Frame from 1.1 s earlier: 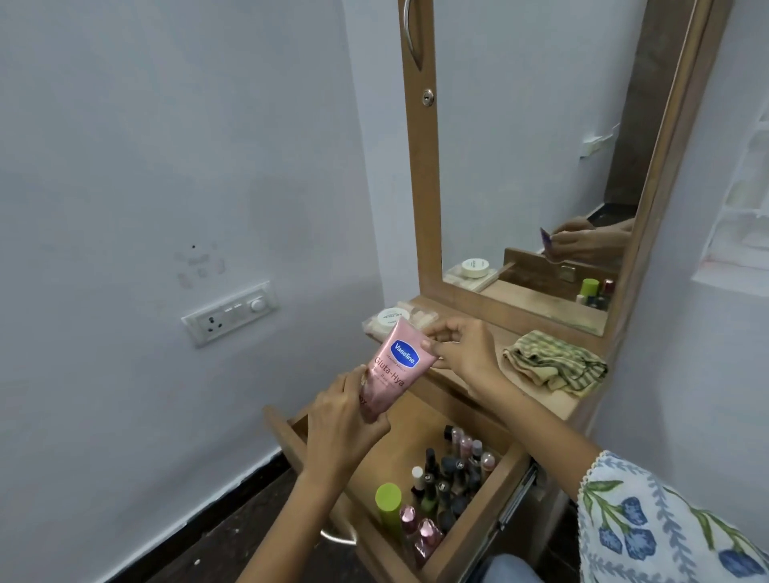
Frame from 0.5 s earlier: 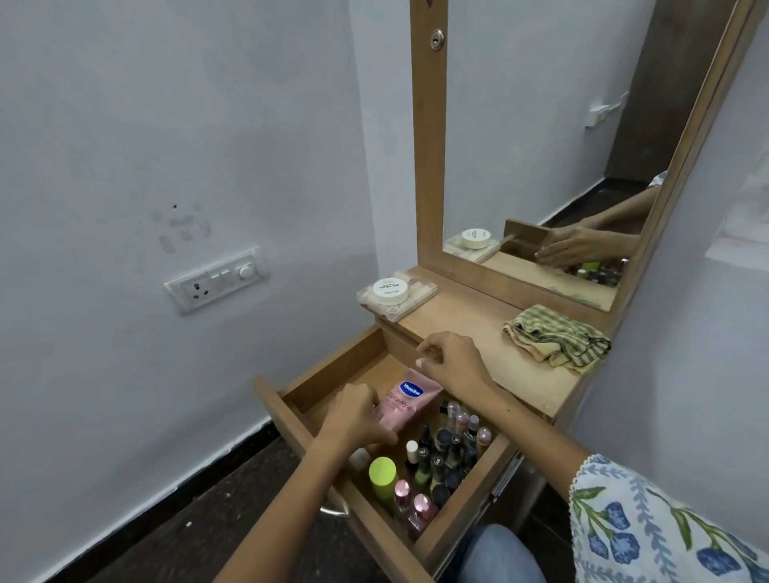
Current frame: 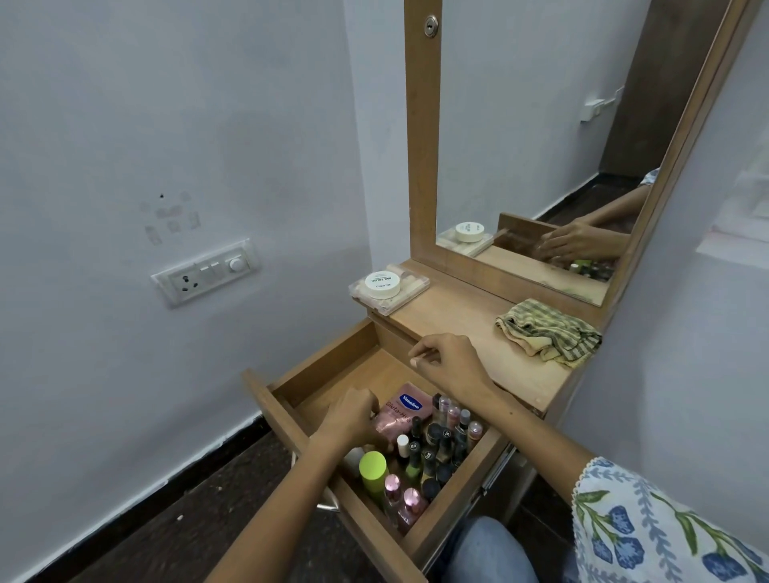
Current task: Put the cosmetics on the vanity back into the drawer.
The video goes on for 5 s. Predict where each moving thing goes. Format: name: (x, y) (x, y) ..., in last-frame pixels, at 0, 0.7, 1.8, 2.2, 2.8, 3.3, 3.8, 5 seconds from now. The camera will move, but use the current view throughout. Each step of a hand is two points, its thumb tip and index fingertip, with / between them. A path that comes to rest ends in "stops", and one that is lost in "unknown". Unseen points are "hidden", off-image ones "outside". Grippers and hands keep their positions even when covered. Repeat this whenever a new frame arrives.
small round white jar: (382, 284) (382, 284) (363, 307) (334, 374) (336, 388) (332, 411) (328, 419) hidden
clear plastic cosmetics case: (390, 290) (390, 290) (390, 290) (388, 287) (387, 290) (380, 352) (353, 361) (368, 374)
left hand: (392, 437)/(381, 406) (389, 302)/(378, 289) (373, 326)/(359, 305) (343, 393)/(332, 360) (343, 403)/(339, 376) (326, 411)/(325, 394) (331, 394)/(328, 388) (342, 409)/(352, 393)
right hand: (412, 359)/(408, 354) (425, 324)/(418, 318) (418, 322)/(413, 315) (373, 320)/(380, 286) (417, 302)/(407, 278) (402, 334)/(397, 316) (377, 376)/(368, 359) (378, 390)/(370, 374)

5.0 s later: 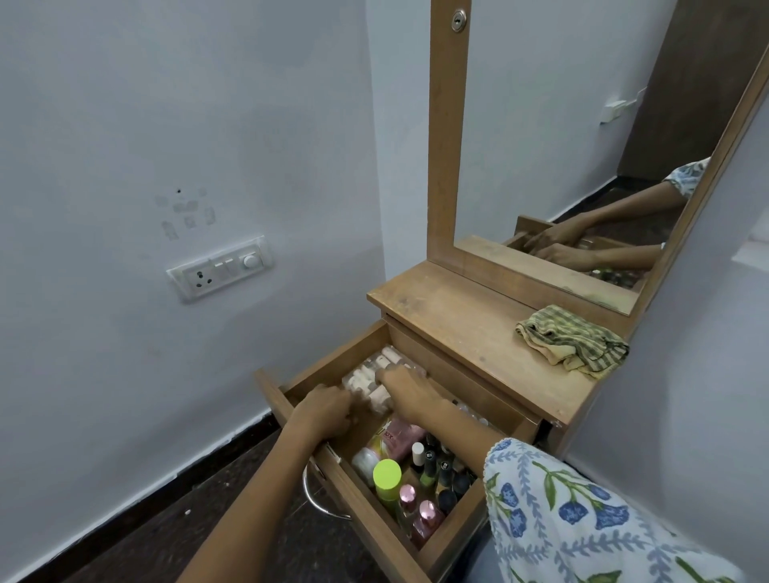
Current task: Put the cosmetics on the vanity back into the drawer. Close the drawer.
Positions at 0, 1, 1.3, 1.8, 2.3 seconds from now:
wooden drawer: (392, 441) (392, 441) (392, 441) (391, 437) (419, 400)
left hand: (354, 412)/(365, 396) (323, 432)/(333, 391) (290, 510)/(303, 452) (306, 530)/(325, 449) (348, 496)/(375, 405)
right hand: (392, 394)/(383, 377) (380, 423)/(388, 390) (261, 577)/(311, 486) outside/(335, 499) (358, 506)/(400, 436)

